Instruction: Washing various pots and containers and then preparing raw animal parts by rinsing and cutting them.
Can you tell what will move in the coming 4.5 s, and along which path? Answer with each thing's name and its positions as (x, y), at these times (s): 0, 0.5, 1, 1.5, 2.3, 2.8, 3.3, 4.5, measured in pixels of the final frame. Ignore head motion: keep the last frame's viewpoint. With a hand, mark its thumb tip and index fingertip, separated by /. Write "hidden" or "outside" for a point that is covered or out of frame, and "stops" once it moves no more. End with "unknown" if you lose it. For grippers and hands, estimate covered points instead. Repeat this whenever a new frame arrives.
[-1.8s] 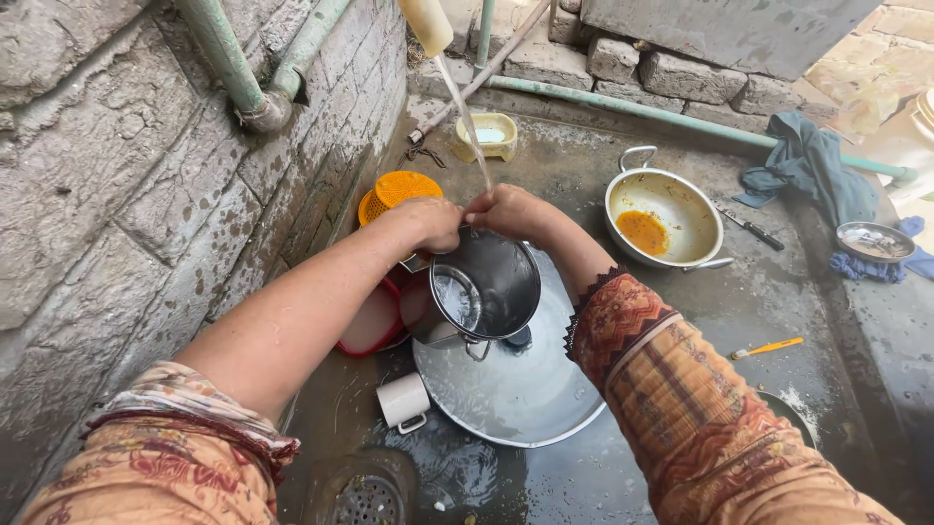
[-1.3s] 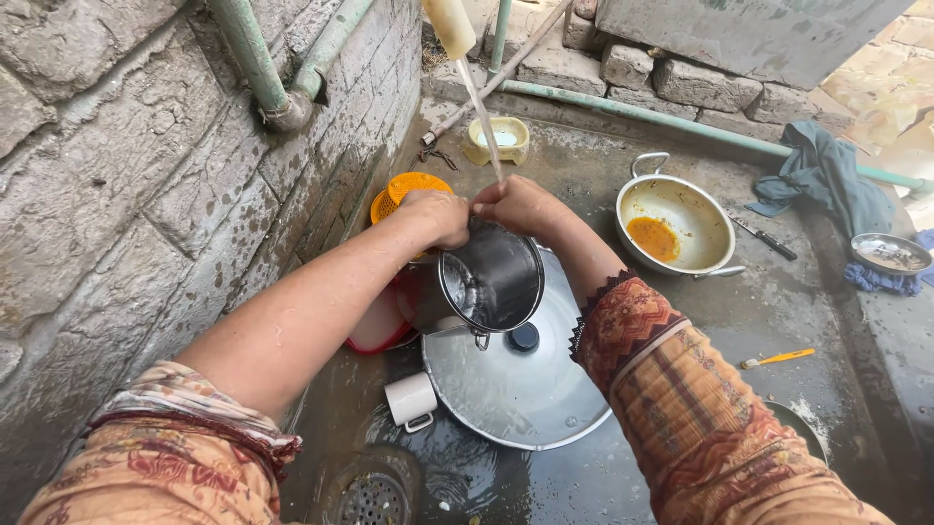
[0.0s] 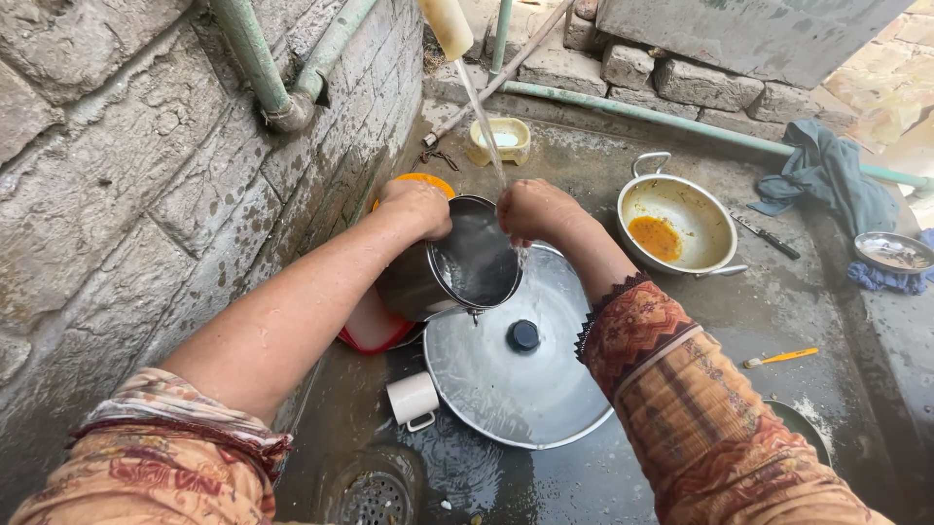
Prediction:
steel canister with wire handle: (452, 262) (471, 263) (467, 260) (493, 283) (478, 303) (491, 288) (487, 284) (486, 253)
left hand: (437, 222)/(430, 212) (454, 219)/(445, 210) (497, 202)/(484, 214) (510, 209)/(527, 207) (532, 197)/(548, 191) (520, 202)/(539, 195) (521, 204)/(536, 201) (512, 189)/(531, 185)
right hand: (514, 221)/(509, 235) (476, 181)/(474, 209) (491, 227)/(482, 225) (527, 246)/(519, 247) (542, 238)/(528, 245) (504, 282)/(514, 274) (514, 274)/(520, 266) (543, 227)/(549, 224)

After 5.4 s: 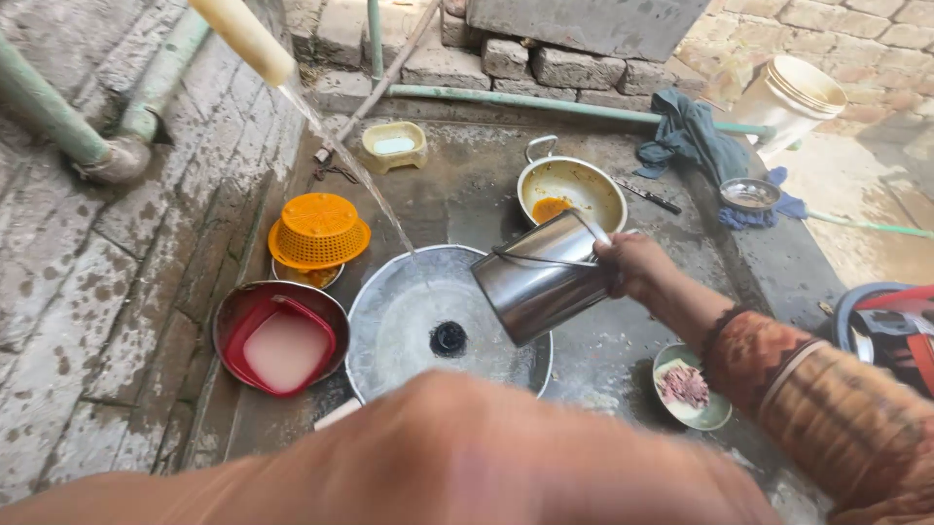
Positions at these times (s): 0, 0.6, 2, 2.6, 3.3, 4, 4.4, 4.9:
steel canister with wire handle: (543, 274) (848, 199) (791, 249) (782, 257) stops
black-handled knife: (648, 195) (648, 195) (648, 195) (611, 181) (712, 169) (525, 259) (483, 277) (478, 339)
small steel saucer: (749, 193) (749, 193) (749, 193) (749, 193) (737, 176) (563, 250) (475, 285) (474, 282)
left hand: (567, 513)/(619, 510) (497, 308)/(520, 297) (567, 352)/(519, 294) (562, 351)/(512, 292) (567, 350)/(519, 289) (562, 343)/(543, 310) (526, 396)/(528, 389) (679, 436)/(674, 432)
right hand: (597, 241)/(597, 247) (891, 203)/(904, 194) (823, 216)/(855, 200) (627, 203)/(643, 186) (715, 208)/(719, 203) (557, 284)/(547, 266) (501, 312)/(488, 292) (537, 265)/(537, 247)

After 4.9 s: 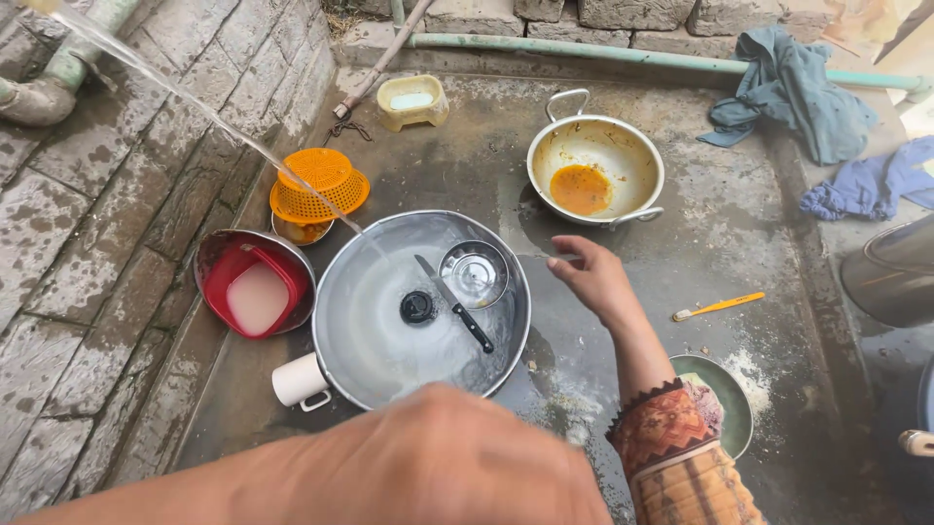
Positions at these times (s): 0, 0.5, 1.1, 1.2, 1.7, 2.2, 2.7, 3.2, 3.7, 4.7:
white mug: (299, 381) (299, 381) (326, 397) (314, 393) (441, 282) (412, 263) (388, 278) stops
red plastic container: (257, 290) (257, 290) (288, 300) (283, 302) (292, 307) (304, 309) (313, 308) (334, 307) (463, 269) (443, 248)
orange plastic colander: (318, 184) (318, 184) (318, 184) (318, 184) (318, 184) (318, 184) (318, 184) (318, 184) (343, 192) (364, 158)
left hand: outside (299, 323)/(328, 299) (311, 305)/(319, 293) (309, 298)/(319, 288) (306, 261)/(313, 255) (293, 280)/(299, 271) (289, 282)/(283, 272) (305, 268)/(296, 272) (372, 238)/(371, 233) (388, 207)/(382, 203)
right hand: (550, 264)/(555, 242) (433, 327)/(428, 302) (349, 420)/(329, 370) (340, 424)/(329, 365) (439, 275)/(464, 264) (423, 276)/(422, 245) (376, 321)/(378, 296) (386, 311)/(391, 309) (500, 276)/(500, 286) (481, 279)/(484, 268)

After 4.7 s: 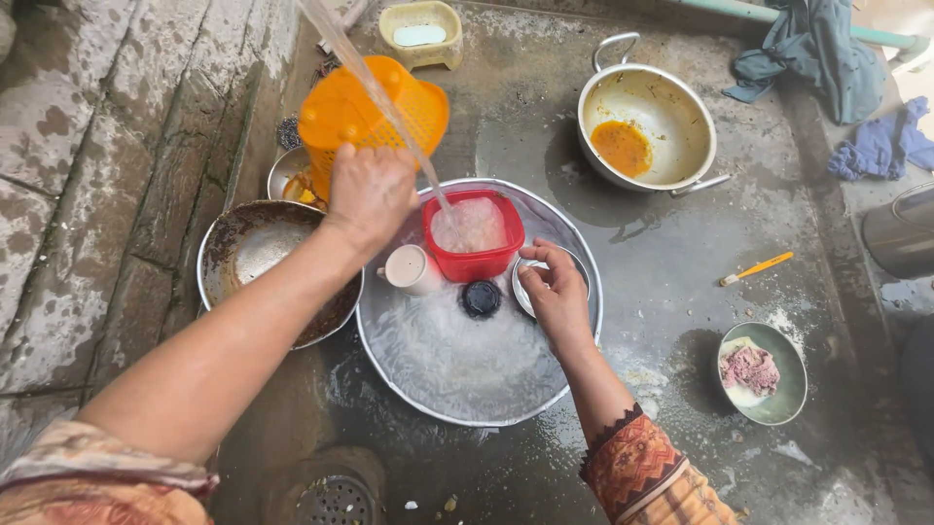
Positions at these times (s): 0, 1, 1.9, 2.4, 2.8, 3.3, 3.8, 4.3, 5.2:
orange plastic colander: (372, 117) (478, 237) stops
small steel bowl: (296, 181) (296, 181) (307, 182) (348, 158) (383, 310) (392, 342) (310, 403) (452, 328) (470, 325)
left hand: (404, 181)/(397, 177) (572, 368)/(583, 352) (346, 208)/(344, 204) (371, 194)/(371, 195) (380, 356)/(376, 356) (362, 394)/(360, 386) (280, 345)/(269, 336) (329, 362)/(338, 350) (311, 325)/(322, 317)
right hand: (521, 271)/(521, 257) (540, 239)/(552, 187) (563, 298)/(552, 287) (554, 319)/(542, 307) (511, 328)/(505, 327) (414, 347)/(409, 342) (362, 394)/(316, 357) (479, 327)/(480, 307) (496, 335)/(498, 321)

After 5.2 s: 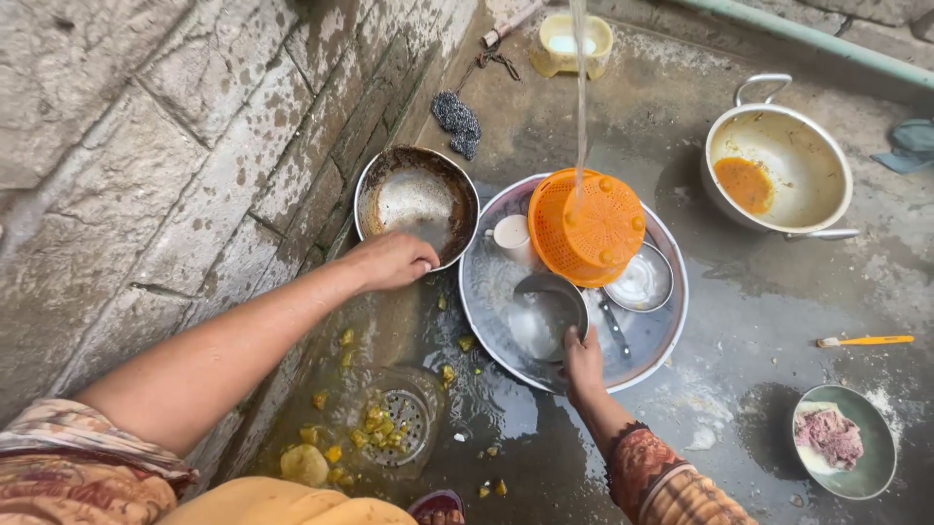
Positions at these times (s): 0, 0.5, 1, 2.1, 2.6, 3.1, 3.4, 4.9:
small steel bowl: (547, 316) (488, 211) (568, 328) (476, 260) (574, 338) (462, 240) (425, 248) (425, 248)
burnt metal pan: (417, 207) (414, 215) (419, 223) (396, 258) (398, 254) (405, 243) (408, 237) (411, 227)
left hand: (426, 266)/(434, 264) (421, 258)/(420, 256) (410, 286)/(406, 281) (395, 296)/(392, 298) (384, 308)/(385, 305) (399, 301)/(402, 298) (401, 294)/(405, 287) unknown
right hand: (573, 329)/(577, 319) (517, 232)/(551, 176) (592, 348)/(609, 308) (496, 277)/(511, 233) (597, 346)/(621, 306) (483, 250)/(510, 221) (517, 200)/(519, 183) (913, 349)/(894, 314)

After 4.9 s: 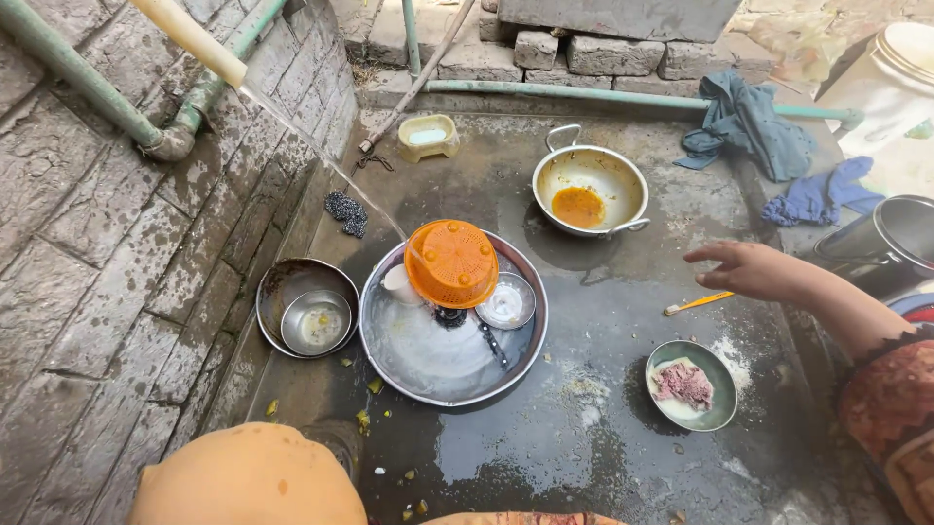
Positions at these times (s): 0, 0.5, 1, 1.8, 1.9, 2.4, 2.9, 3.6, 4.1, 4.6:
green soap bowl: (690, 385) (690, 385) (690, 385) (625, 320) (610, 321) (590, 297) stops
pink scrubbing rag: (682, 384) (682, 384) (682, 384) (682, 384) (682, 384) (682, 384) (682, 384) (682, 384) (682, 384) (572, 341)
right hand: (699, 281)/(685, 259) (731, 299)/(718, 277) (716, 335)/(706, 320) (646, 348)/(649, 355) (625, 346)/(633, 337) (663, 233)/(668, 231) (651, 190)/(646, 177) (596, 257)/(580, 234) (700, 234)/(707, 219) (665, 300)/(658, 291)

